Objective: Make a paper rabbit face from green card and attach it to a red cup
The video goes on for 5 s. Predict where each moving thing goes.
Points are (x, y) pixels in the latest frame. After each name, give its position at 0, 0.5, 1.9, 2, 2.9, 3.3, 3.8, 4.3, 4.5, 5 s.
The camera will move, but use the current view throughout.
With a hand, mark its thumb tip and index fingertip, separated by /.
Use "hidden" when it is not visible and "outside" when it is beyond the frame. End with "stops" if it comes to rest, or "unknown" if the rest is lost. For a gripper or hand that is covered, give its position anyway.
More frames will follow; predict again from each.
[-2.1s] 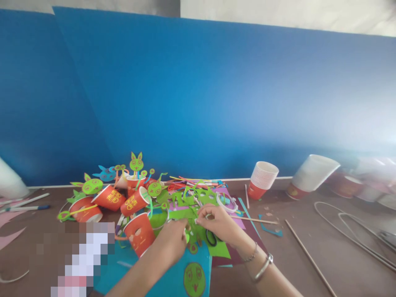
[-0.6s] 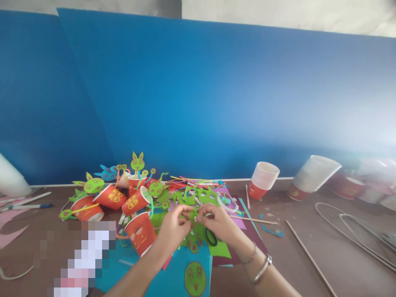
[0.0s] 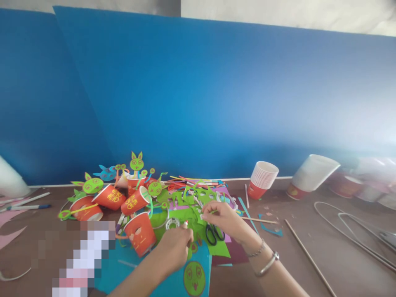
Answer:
small green paper circle: hidden (187, 254) hidden hidden (194, 223) (195, 223) (194, 212) stops
left hand: (181, 248)/(191, 248) (180, 232)/(187, 232) (179, 256)/(190, 249) (180, 259)/(189, 252) (195, 225)/(191, 221) (196, 225)/(191, 221) (190, 219)/(192, 211) (186, 219)/(193, 222) (190, 218)/(194, 222) (189, 212)/(189, 218)
right hand: (202, 215)/(205, 220) (200, 225)/(200, 228) (199, 239)/(199, 242) (199, 239)/(199, 242) (198, 222)/(199, 225) (198, 221)/(200, 225) (200, 214)/(198, 221) (200, 220)/(193, 209) (201, 217)/(195, 220) (200, 211)/(195, 212)

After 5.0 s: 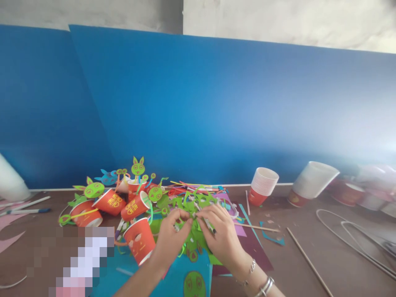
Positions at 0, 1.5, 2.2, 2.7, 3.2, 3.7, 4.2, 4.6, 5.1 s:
red paper cup with straw arms: (140, 241) (140, 241) (140, 241) (139, 242) (159, 242) (181, 243) (193, 249) stops
small green paper circle: (194, 216) (193, 218) (194, 218) (198, 214) (198, 219) (186, 219) stops
left hand: (190, 218)/(190, 224) (190, 220)/(191, 225) (189, 226)/(193, 224) (138, 232)/(106, 218) unknown
right hand: (201, 217)/(196, 218) (207, 213)/(206, 223) (197, 214)/(199, 227) (200, 217)/(200, 226) (200, 222)/(203, 229) (193, 220)/(191, 220) (192, 217)/(189, 218) (192, 217)/(190, 218) (192, 219)/(185, 217)

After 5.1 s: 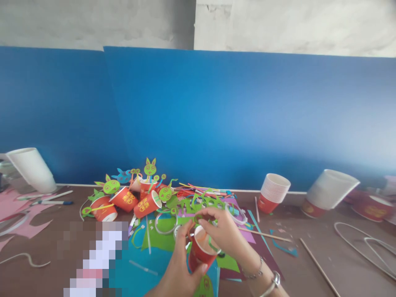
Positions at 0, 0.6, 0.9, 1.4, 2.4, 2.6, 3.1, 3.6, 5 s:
red paper cup with straw arms: (203, 251) (207, 253) (206, 253) (196, 241) (200, 240) (198, 241) (182, 241) (179, 242) (160, 248)
small green paper circle: (196, 219) (199, 223) (196, 221) (180, 207) (179, 212) (174, 210) (165, 206) hidden hidden
left hand: (202, 264)/(191, 223) (203, 268)/(195, 225) (202, 268)/(192, 222) (196, 246)/(175, 212) (182, 210)/(180, 218) (180, 207)/(175, 200) (184, 226)/(167, 206) (175, 225)/(158, 201) (189, 258)/(202, 236)
right hand: (201, 219)/(194, 217) (205, 225)/(200, 226) (204, 224)/(197, 218) (213, 207)/(213, 198) (202, 247)/(193, 216) (201, 244)/(195, 220) (203, 247)/(199, 240) (204, 256)/(201, 254) (206, 257)/(200, 250)

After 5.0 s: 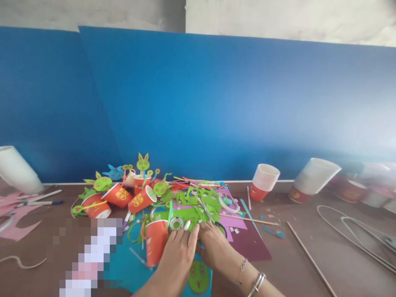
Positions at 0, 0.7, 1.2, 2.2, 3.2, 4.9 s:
thin white tape roll: (229, 203) (229, 203) (229, 203) (202, 219) (196, 223) (217, 210)
left hand: (184, 247)/(197, 226) (183, 256)/(191, 222) (187, 257)/(194, 224) (195, 238)/(192, 214) (190, 229)/(192, 233) (184, 228)/(188, 211)
right hand: (201, 245)/(196, 239) (199, 247)/(196, 242) (199, 249)/(195, 251) (201, 227)/(198, 227) (197, 232)/(197, 240) (195, 237)/(193, 246)

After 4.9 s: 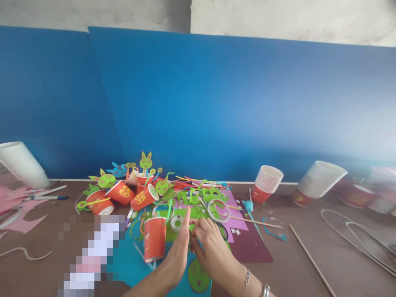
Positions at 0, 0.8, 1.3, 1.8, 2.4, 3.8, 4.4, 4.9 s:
small green paper circle: hidden hidden hidden (192, 237) (195, 233) (192, 228) (196, 231) (196, 230)
left hand: (185, 227)/(190, 210) (200, 255)/(195, 219) (203, 260)/(197, 220) unknown
right hand: (196, 237)/(193, 245) (194, 241)/(189, 236) (198, 242)/(196, 238) (202, 238)/(192, 223) (202, 230)/(199, 234) (202, 224)/(198, 223) (196, 221)/(202, 236) (198, 223)/(200, 232)

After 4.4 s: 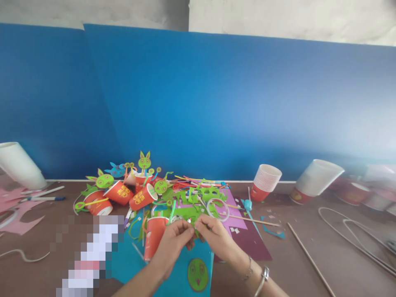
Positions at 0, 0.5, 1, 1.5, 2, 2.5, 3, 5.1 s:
red paper cup with straw arms: (154, 238) (154, 238) (154, 238) (154, 238) (154, 238) (154, 238) (154, 238) (183, 220)
small green paper circle: (195, 230) (195, 229) (193, 225) (192, 228) (194, 227) (192, 225) (194, 224) (211, 193)
left hand: (197, 227)/(193, 236) (197, 227)/(193, 236) (194, 226)/(192, 235) (193, 229)/(191, 237) (193, 230)/(192, 237) (193, 228)/(191, 233) (192, 222)/(189, 226) (193, 225)/(184, 215)
right hand: (195, 221)/(201, 235) (197, 223)/(199, 231) (198, 218)/(197, 222) (196, 225)/(192, 231) (199, 226)/(195, 231) (208, 222)/(199, 214) (194, 223)/(198, 228) (209, 195)/(210, 199)

